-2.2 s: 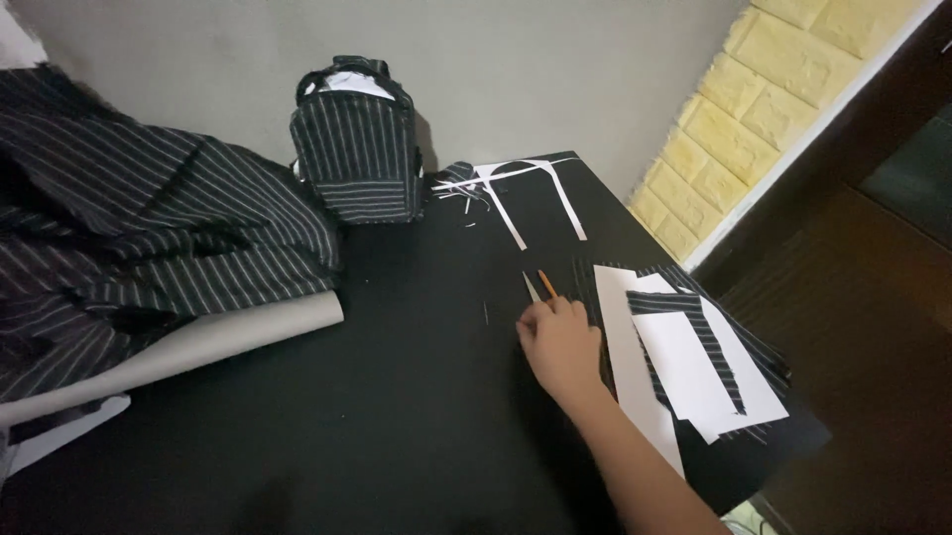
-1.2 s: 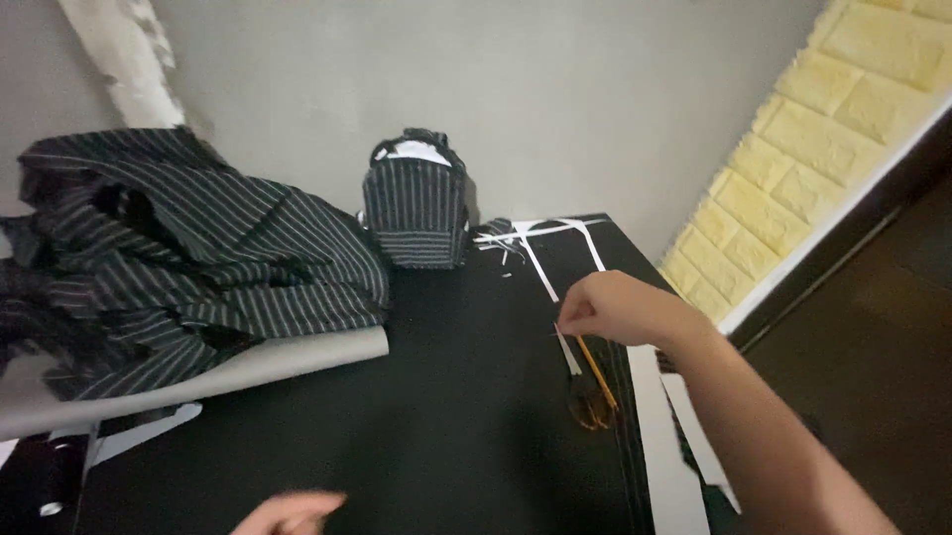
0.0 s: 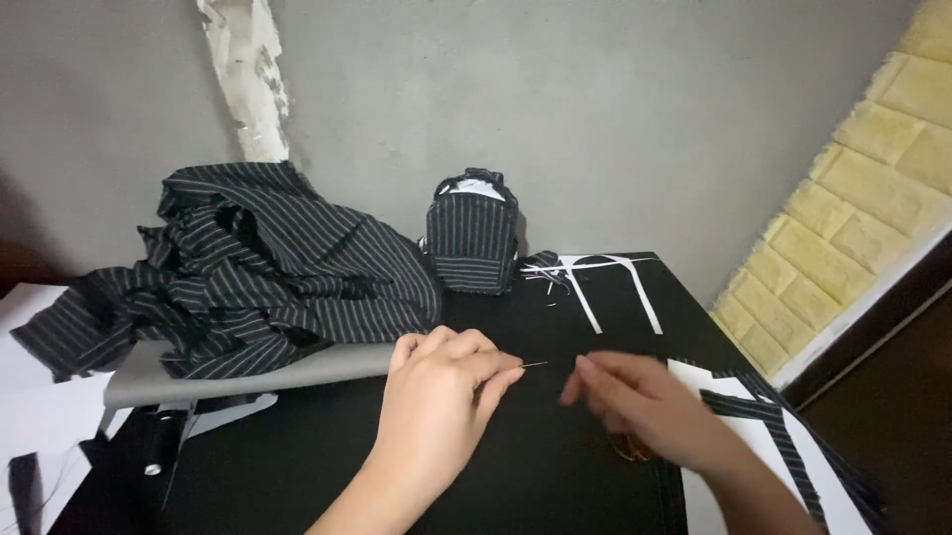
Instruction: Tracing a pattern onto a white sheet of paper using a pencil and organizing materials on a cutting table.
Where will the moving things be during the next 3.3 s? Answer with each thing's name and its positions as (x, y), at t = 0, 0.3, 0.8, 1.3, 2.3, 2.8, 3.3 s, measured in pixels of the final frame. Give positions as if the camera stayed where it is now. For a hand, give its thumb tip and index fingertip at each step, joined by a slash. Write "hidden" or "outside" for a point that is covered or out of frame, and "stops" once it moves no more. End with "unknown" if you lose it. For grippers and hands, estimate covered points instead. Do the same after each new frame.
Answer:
thin sewing needle: (534, 364) (535, 382) (492, 350) (352, 278) (591, 355) hidden hidden
left hand: (519, 374)/(521, 371) (524, 395)/(530, 392) (476, 357)/(484, 350) (351, 282)/(357, 276) (594, 370)/(592, 372) (605, 383)/(596, 387) (442, 452)/(454, 446)
right hand: (581, 367)/(568, 408) (577, 349)/(575, 382) (549, 391)/(548, 426) (683, 473)/(671, 501) (645, 496)/(658, 521) unknown

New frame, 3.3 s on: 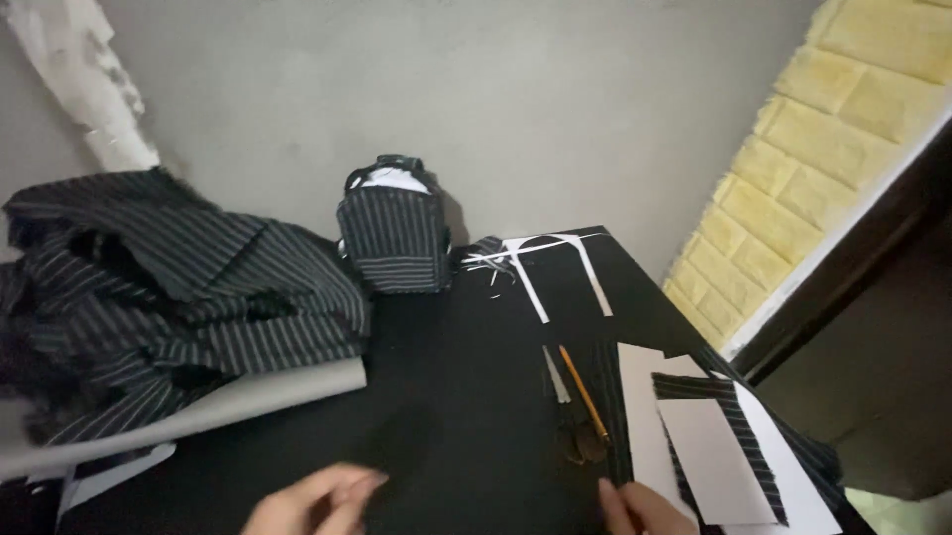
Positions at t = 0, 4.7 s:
right hand: (595, 491)/(611, 518) (484, 496)/(487, 472)

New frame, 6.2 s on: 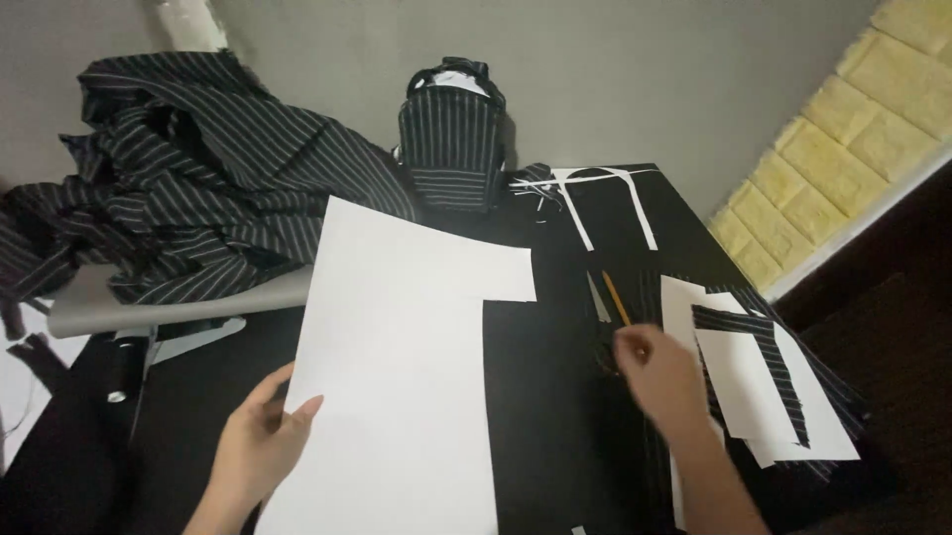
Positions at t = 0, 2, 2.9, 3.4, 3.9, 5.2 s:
large notched white paper sheet: (396, 372) (377, 336) (377, 336) (366, 300) (382, 331) (354, 371)
orange pencil: (617, 302) hidden hidden (386, 186) (376, 205) (519, 245)
left hand: (314, 405)/(312, 369) (299, 454)/(280, 427) (246, 283)/(252, 274) (212, 325)/(211, 292) (352, 410)/(321, 388) (327, 477)/(308, 428)

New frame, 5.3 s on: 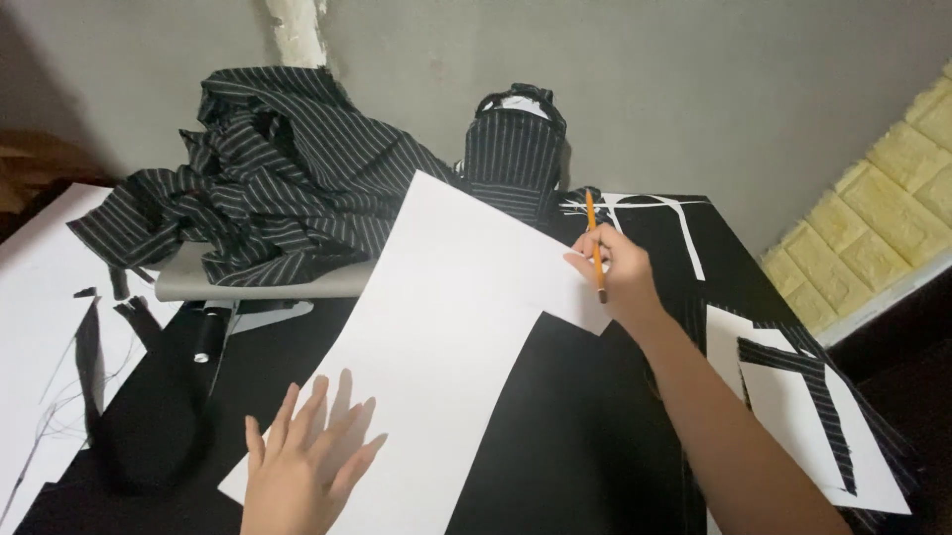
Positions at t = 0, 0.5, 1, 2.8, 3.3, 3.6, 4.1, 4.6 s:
large notched white paper sheet: (422, 345) (521, 402) (472, 396) (422, 370) stops
orange pencil: (595, 247) (687, 298) (648, 379) (546, 139) (634, 126) (790, 156) (711, 270) (750, 348)
small pinstriped backpack: (513, 155) (513, 155) (513, 155) (510, 154) (545, 143) (635, 245) (600, 366) (581, 395)
left hand: (371, 456)/(363, 404) (419, 513)/(431, 474) (410, 499)/(424, 449) unknown
right hand: (568, 258)/(588, 264) (660, 311)/(676, 310) (670, 365)/(633, 362) (527, 169)/(534, 146) (607, 138)/(622, 123) (754, 173)/(778, 156) (723, 292)/(723, 299) (701, 418)/(748, 388)

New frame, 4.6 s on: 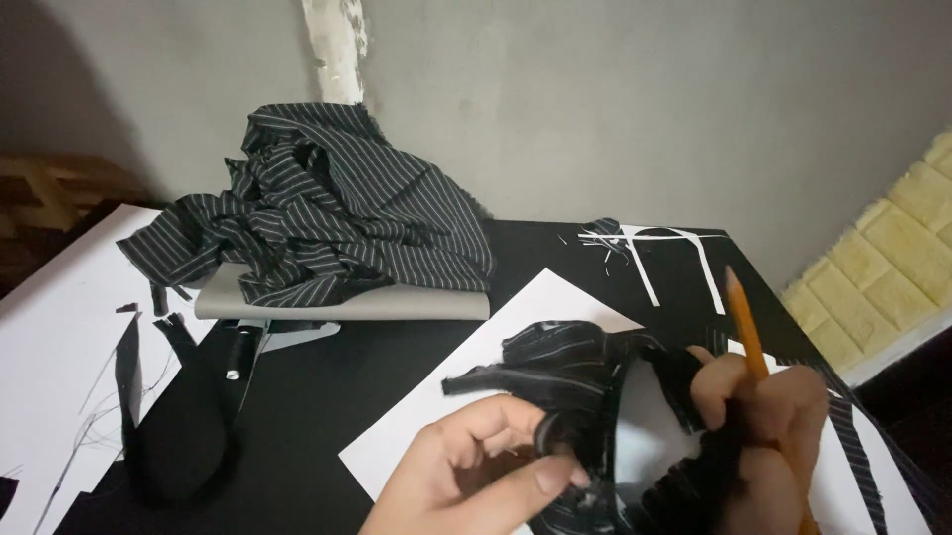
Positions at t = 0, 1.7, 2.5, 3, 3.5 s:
orange pencil: (766, 394) (637, 400) (625, 438) (566, 519) (693, 522)
small pinstriped backpack: (602, 431) (304, 351) (305, 342) stops
left hand: (570, 467)/(569, 457) (257, 343)/(249, 323) (262, 415)/(250, 406) (423, 523)/(417, 465) (418, 524)/(416, 466)
right hand: (720, 459)/(765, 432) (620, 425)/(611, 411) (589, 490)/(596, 476) outside (657, 507)/(651, 508)

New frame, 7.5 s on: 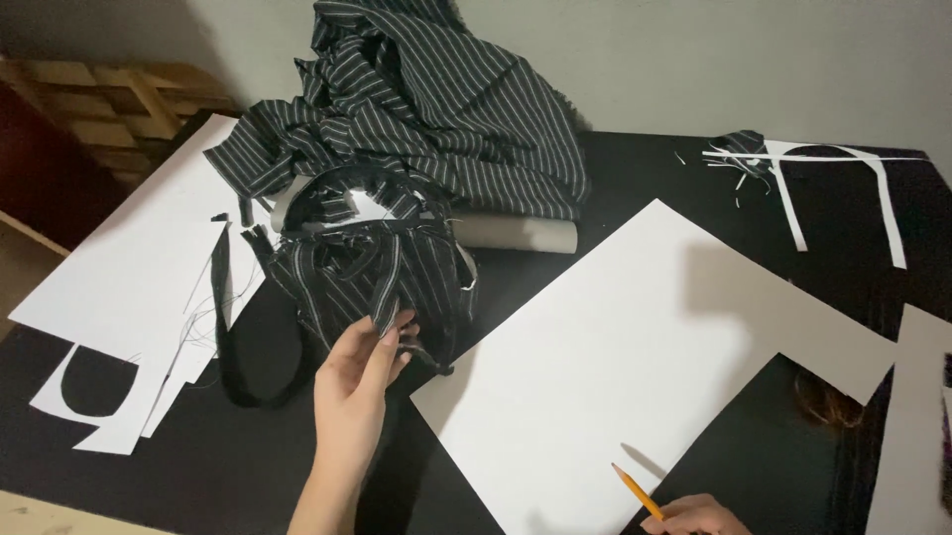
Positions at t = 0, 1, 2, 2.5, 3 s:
orange pencil: (652, 505) hidden (841, 526) outside outside
small pinstriped backpack: (369, 267) (374, 268) (368, 267) (367, 246) (368, 253)
left hand: (389, 334)/(400, 315) (364, 350)/(395, 305) (443, 337)/(432, 297) (467, 345)/(419, 288) (513, 487)/(528, 442)

